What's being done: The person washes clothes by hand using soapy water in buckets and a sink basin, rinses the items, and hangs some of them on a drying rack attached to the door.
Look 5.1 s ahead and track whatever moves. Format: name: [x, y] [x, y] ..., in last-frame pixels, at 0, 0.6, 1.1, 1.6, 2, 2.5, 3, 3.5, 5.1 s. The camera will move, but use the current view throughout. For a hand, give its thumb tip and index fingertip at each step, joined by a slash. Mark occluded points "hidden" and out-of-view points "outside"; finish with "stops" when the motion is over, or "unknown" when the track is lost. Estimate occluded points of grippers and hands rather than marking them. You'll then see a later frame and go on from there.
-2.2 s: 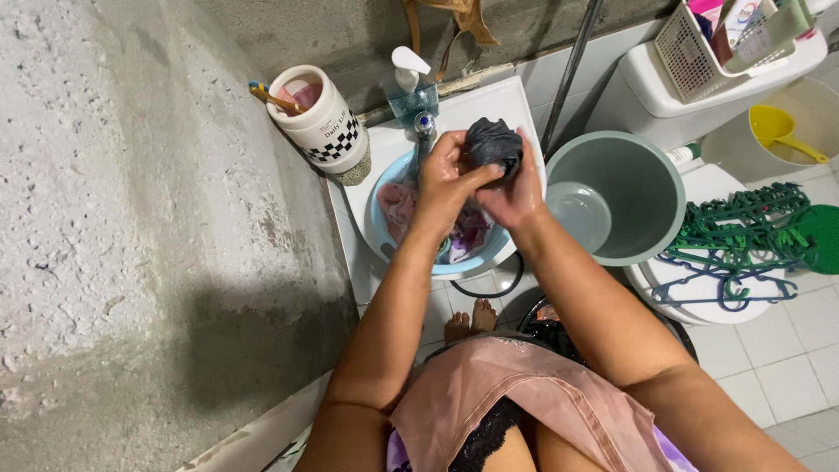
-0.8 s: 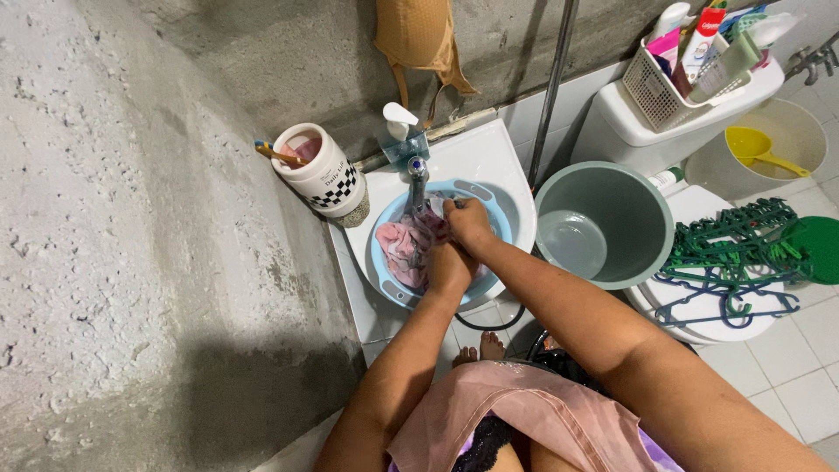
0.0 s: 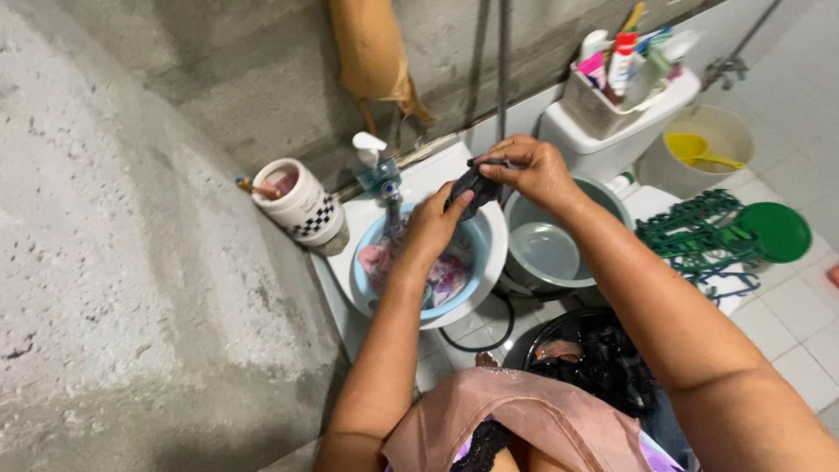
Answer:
dark gray underwear: [475, 187] [558, 132] [573, 145] [652, 154] [597, 135] [583, 108] [605, 131] [618, 160] outside
left hand: [468, 195]/[462, 186] [518, 102]/[531, 87] [527, 115]/[528, 99] [576, 141]/[598, 157] [560, 71]/[570, 62] [561, 27]/outside [517, 104]/[495, 119] [617, 113]/[608, 61] outside
right hand: [487, 173]/[481, 162] [595, 116]/[614, 118] [657, 108]/[632, 106] [694, 89]/[674, 16] [646, 129]/[652, 69] [601, 207]/[585, 194] [647, 129]/[633, 66] [625, 118]/[619, 130] outside

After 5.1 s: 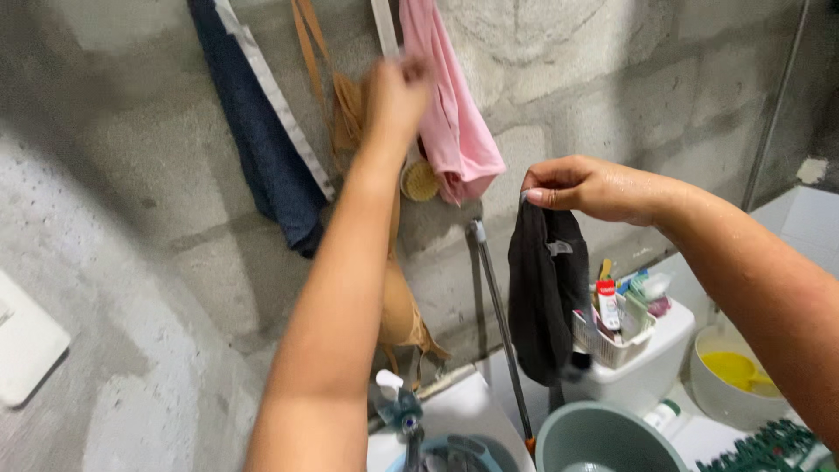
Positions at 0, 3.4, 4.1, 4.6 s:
dark gray underwear: [548, 288] [448, 128] [448, 128] hidden
left hand: [434, 65]/[432, 60] [360, 133]/[332, 109] [410, 270]/[369, 245] [405, 419]/[396, 406]

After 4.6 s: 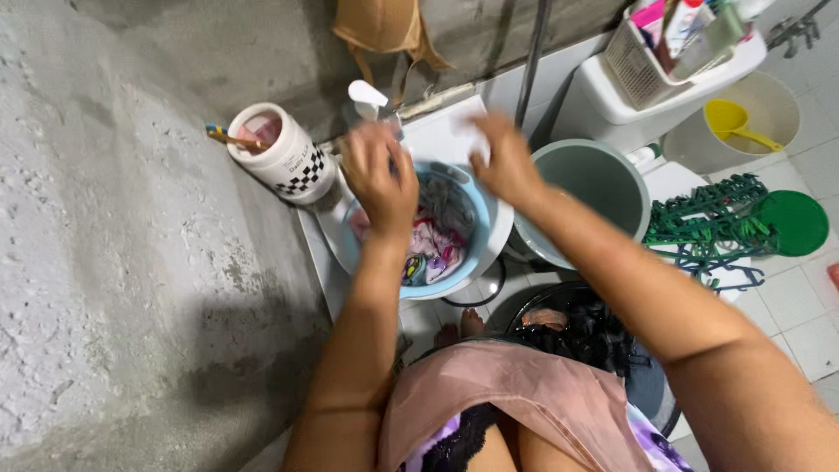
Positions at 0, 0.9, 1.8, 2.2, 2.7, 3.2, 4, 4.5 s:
light gray garment with pink trim: [446, 203] [429, 211] [486, 197] [463, 190] [440, 227] [444, 245] [447, 239] [417, 213]
left hand: [398, 146]/[388, 128] [418, 224]/[415, 216] [440, 217]/[433, 203] [440, 216]/[423, 196] [430, 236]/[433, 210] [440, 252]/[437, 231] [449, 205]/[439, 205] [409, 229]/[397, 224]
right hand: [476, 156]/[459, 122] [442, 204]/[444, 198] [494, 141]/[489, 154] [489, 164]/[481, 150] [451, 233]/[452, 207] [453, 251]/[455, 240] [440, 210]/[427, 213] [440, 197]/[443, 177]

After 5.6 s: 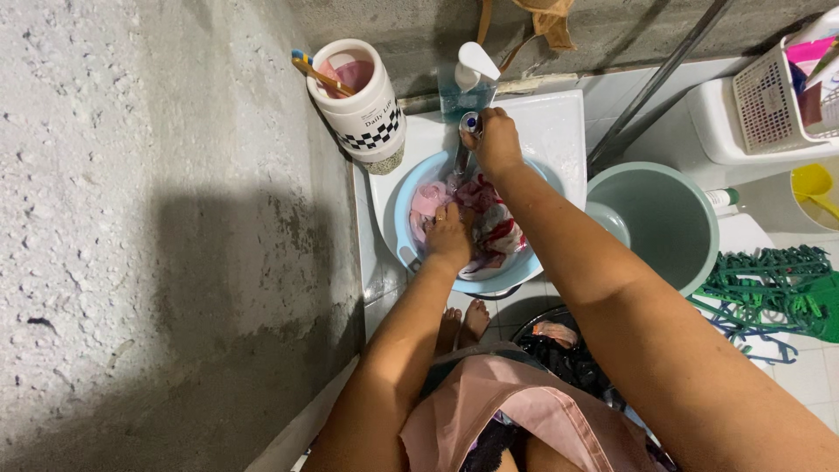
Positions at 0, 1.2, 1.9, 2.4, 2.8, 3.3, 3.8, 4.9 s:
light gray garment with pink trim: [464, 220] [461, 218] [528, 199] [488, 204] [480, 213] [495, 172] [495, 197] [608, 277]
left hand: [459, 238]/[456, 220] [459, 242]/[464, 221] [565, 214]/[557, 209] [464, 233]/[455, 205] [492, 209]/[485, 192] [444, 155]/[468, 159] [514, 229]/[507, 209] [601, 309]/[596, 272]
right hand: [466, 135]/[477, 119] [463, 138]/[481, 120] [514, 173]/[498, 175] [468, 240]/[477, 210] [468, 246]/[476, 200] [508, 177]/[507, 139] [473, 190]/[471, 174] [630, 249]/[629, 256]

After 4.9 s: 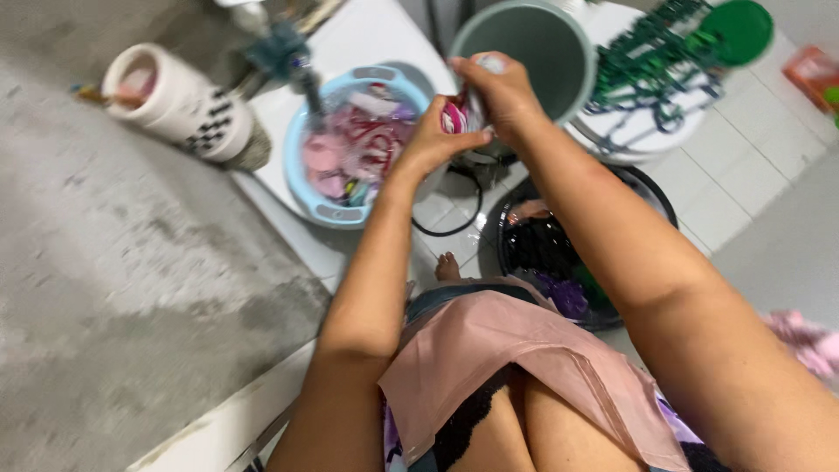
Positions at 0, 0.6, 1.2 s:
light gray garment with pink trim: [469, 102] [639, 212] [686, 259]
left hand: [483, 131]/[466, 108] [623, 122]/[624, 132] [729, 232]/[721, 232]
right hand: [460, 64]/[469, 72] [670, 208]/[659, 195] [671, 265]/[689, 251]

